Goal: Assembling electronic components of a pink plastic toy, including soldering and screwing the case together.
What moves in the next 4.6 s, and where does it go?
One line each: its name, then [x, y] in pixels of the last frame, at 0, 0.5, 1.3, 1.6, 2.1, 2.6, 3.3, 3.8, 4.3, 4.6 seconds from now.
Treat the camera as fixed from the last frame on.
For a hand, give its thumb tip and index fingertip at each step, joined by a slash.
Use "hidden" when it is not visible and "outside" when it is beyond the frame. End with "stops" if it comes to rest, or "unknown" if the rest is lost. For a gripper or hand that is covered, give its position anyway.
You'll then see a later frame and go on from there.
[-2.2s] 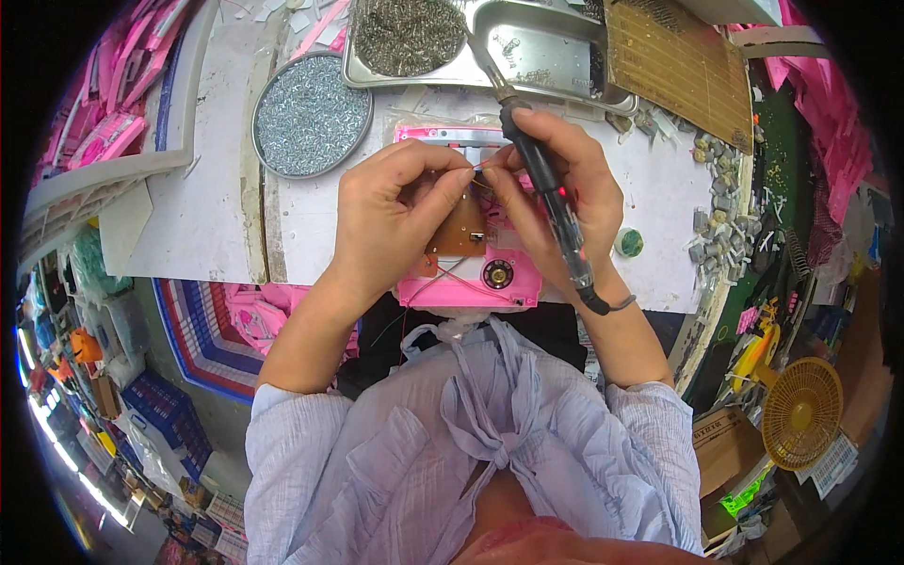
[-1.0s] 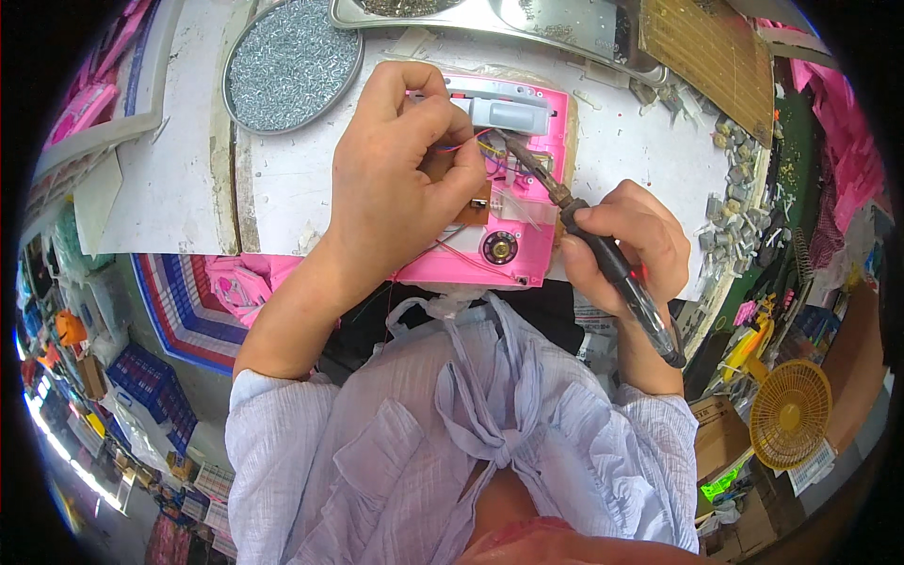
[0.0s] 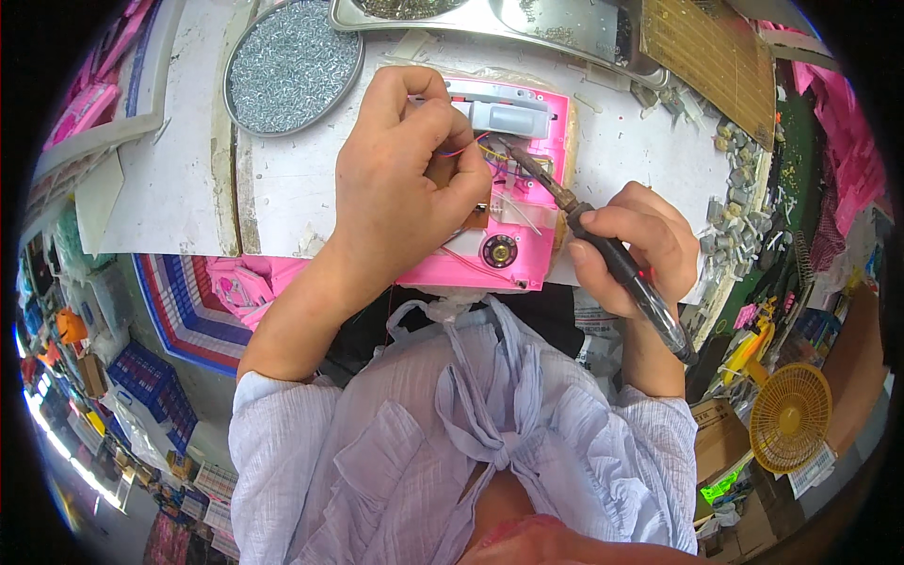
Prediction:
black soldering iron: [602, 243] [595, 237] [610, 242] [616, 246] [627, 251] [629, 220] [571, 194] [619, 310] [607, 307] [618, 307]
left hand: [460, 149]/[459, 143] [462, 146]/[460, 139] [466, 146]/[461, 140] [466, 146]/[461, 140] [471, 147]/[460, 137] [508, 218]/[522, 202] [503, 211]/[510, 197] [481, 233]/[497, 221] stops
right hand: [565, 235]/[590, 210] [561, 226]/[582, 203] [569, 238]/[600, 205] [579, 242]/[610, 213] [594, 247]/[628, 222] [579, 240]/[626, 193] [530, 216]/[569, 163] [594, 306]/[604, 286] [581, 303]/[587, 281] [593, 303]/[602, 280]

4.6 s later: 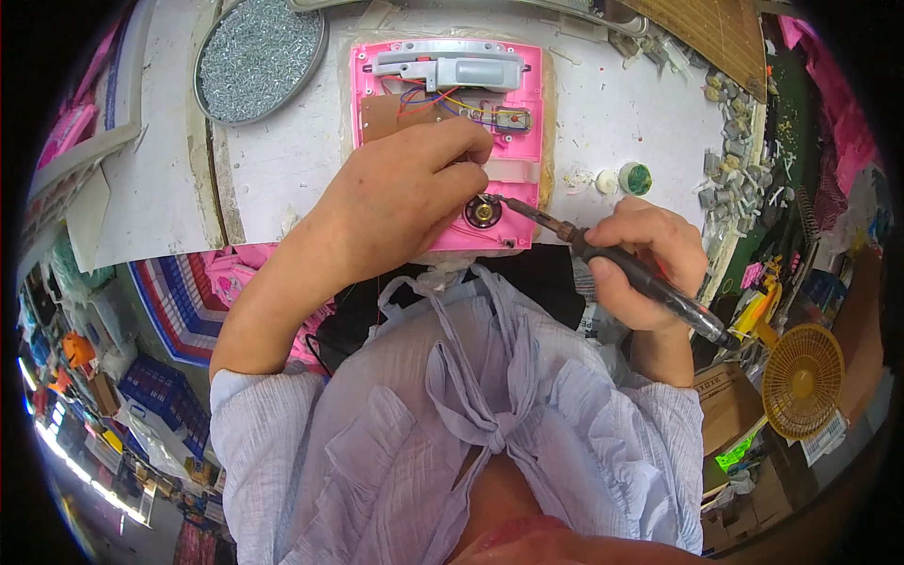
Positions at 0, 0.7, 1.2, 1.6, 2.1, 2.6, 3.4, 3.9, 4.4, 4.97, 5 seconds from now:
black soldering iron: [616, 263] [642, 256] [610, 267] [606, 263] [622, 268] [655, 265] [806, 330] hidden hidden hidden hidden
left hand: [459, 201]/[477, 182] [471, 195]/[484, 179] [468, 196]/[480, 183] [462, 197]/[478, 185] [463, 198]/[479, 185] [467, 215]/[492, 198] [447, 208]/[461, 190] [443, 203]/[458, 179] [468, 147]/[496, 115] [457, 147]/[471, 116] [457, 142]/[472, 112]
right hand: [588, 260]/[595, 234] [622, 258]/[633, 225] [587, 269]/[592, 244] [582, 264]/[588, 238] [597, 265]/[608, 239] [633, 262]/[645, 231] [817, 313]/[817, 310] [765, 243]/[763, 219] [519, 120]/[552, 125] [507, 156]/[515, 150] [506, 165]/[513, 155]

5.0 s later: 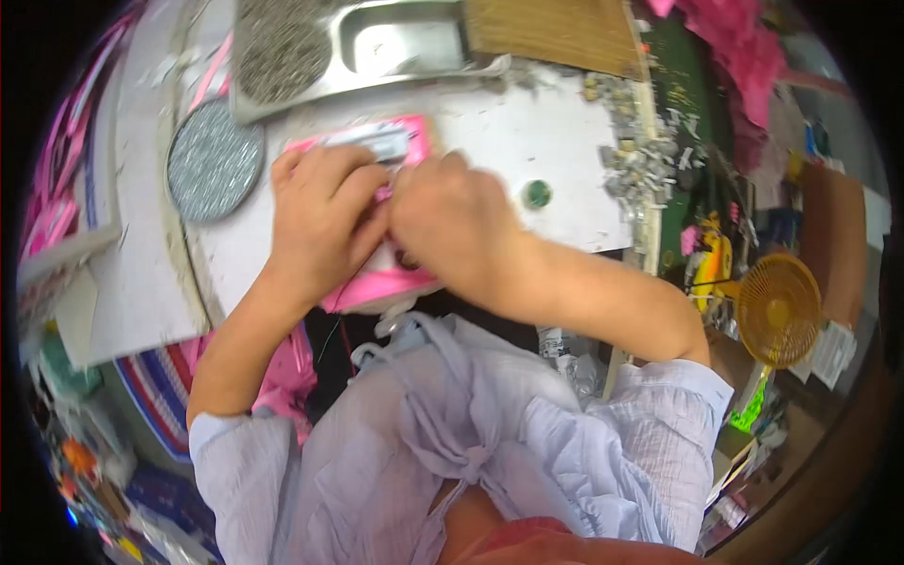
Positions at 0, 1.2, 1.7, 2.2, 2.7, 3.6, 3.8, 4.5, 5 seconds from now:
pink plastic case cover: hidden [719, 43] [736, 94] [450, 102] [394, 200] [384, 202] [389, 196] [374, 210] [374, 210]
left hand: [382, 206]/[387, 179] [406, 161]/[410, 134] [420, 156]/[416, 139] [390, 173]/[403, 154] [349, 241]/[303, 165] [325, 252]/[306, 204] [284, 219]/[278, 181] [208, 159]/[205, 157] [294, 183]/[291, 179]
right hand: [426, 214]/[430, 205] [710, 63]/[711, 59] [744, 150]/[742, 134] [488, 203]/[479, 140] [457, 274]/[472, 200] [440, 274]/[447, 181] [444, 270]/[455, 178] [236, 128]/[238, 118] [299, 99]/[287, 82]

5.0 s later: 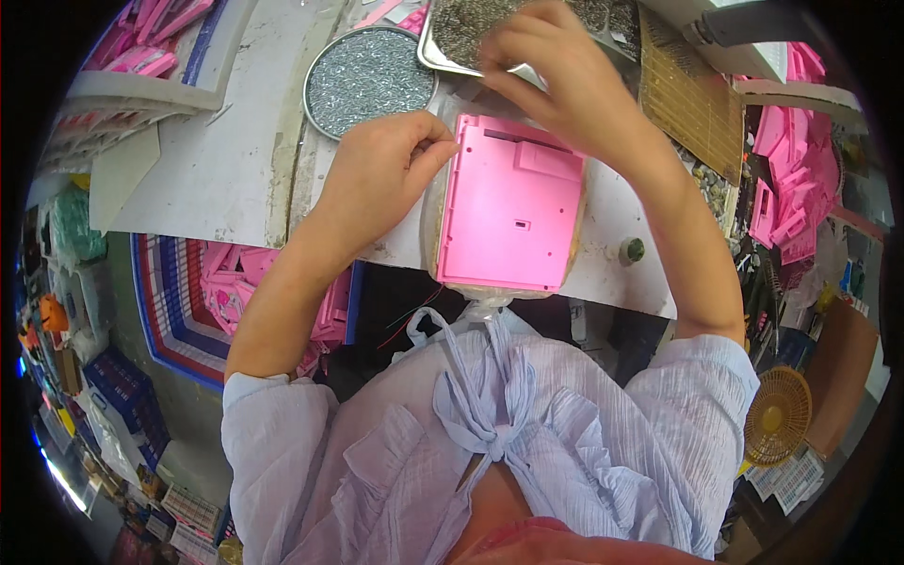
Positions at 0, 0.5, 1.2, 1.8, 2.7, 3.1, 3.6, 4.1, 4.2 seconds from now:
gray electric screwdriver: [756, 23] hidden hidden hidden hidden hidden hidden hidden [746, 87]
left hand: [451, 149]/[443, 144] [453, 154]/[442, 148] [454, 147]/[444, 137] [452, 147]/[443, 136] [431, 135]/[431, 126] [421, 245]/[427, 225] [404, 232]/[414, 216] [376, 214]/[357, 212] [385, 217]/[366, 210]
right hand: [493, 79]/[488, 57] [577, 139]/[578, 130] [583, 207]/[595, 195] [573, 224]/[575, 207] [579, 251]/[596, 243] [542, 261]/[555, 250] [613, 236]/[626, 207] unknown

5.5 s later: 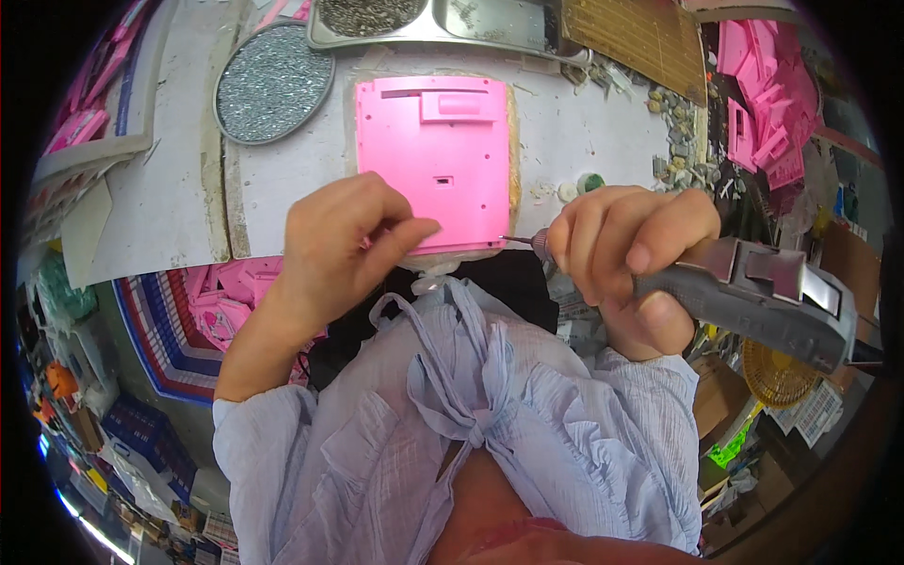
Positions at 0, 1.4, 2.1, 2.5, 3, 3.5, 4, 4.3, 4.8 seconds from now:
gray electric screwdriver: [713, 287] [662, 165] [683, 44] [575, 70] outside [440, 1] outside outside outside
left hand: [432, 234]/[404, 222] [444, 224]/[430, 212] [452, 218]/[434, 198] [428, 203]/[403, 185] [364, 167]/[337, 157] [394, 188]/[362, 176] [385, 192]/[354, 178] [357, 202]/[330, 205] [428, 236]/[395, 228]
right hand: [651, 344]/[646, 263] [549, 174]/[576, 157] [705, 113]/[641, 43] [593, 199]/[526, 115] [441, 12]/outside [496, 24]/[452, 13] outside outside [317, 39]/[356, 31]

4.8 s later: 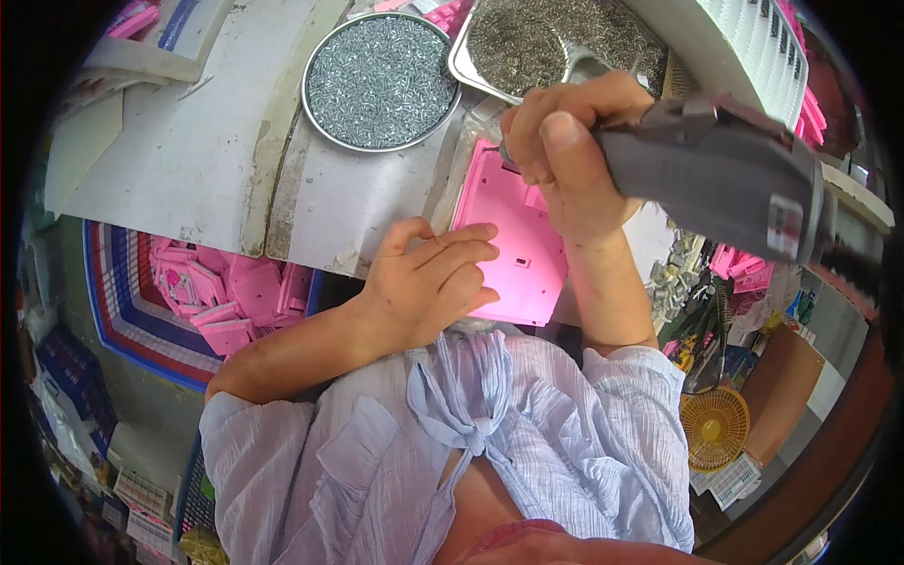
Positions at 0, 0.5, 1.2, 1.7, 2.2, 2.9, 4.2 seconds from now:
gray electric screwdriver: [678, 167] [676, 218] [663, 392] [607, 382] [636, 437] [598, 427] [724, 341]
left hand: [483, 296]/[463, 286] [485, 278]/[473, 265] [456, 257]/[453, 229] [383, 91]/[377, 83] [438, 254]/[439, 241] [447, 323]/[479, 264] [492, 281]/[526, 259]
right hand: [531, 121]/[558, 132] [564, 222]/[570, 201] [633, 411]/[606, 334] [452, 338]/[483, 318] [634, 466]/[612, 395] [526, 435]/[532, 378] [691, 316]/[685, 275]

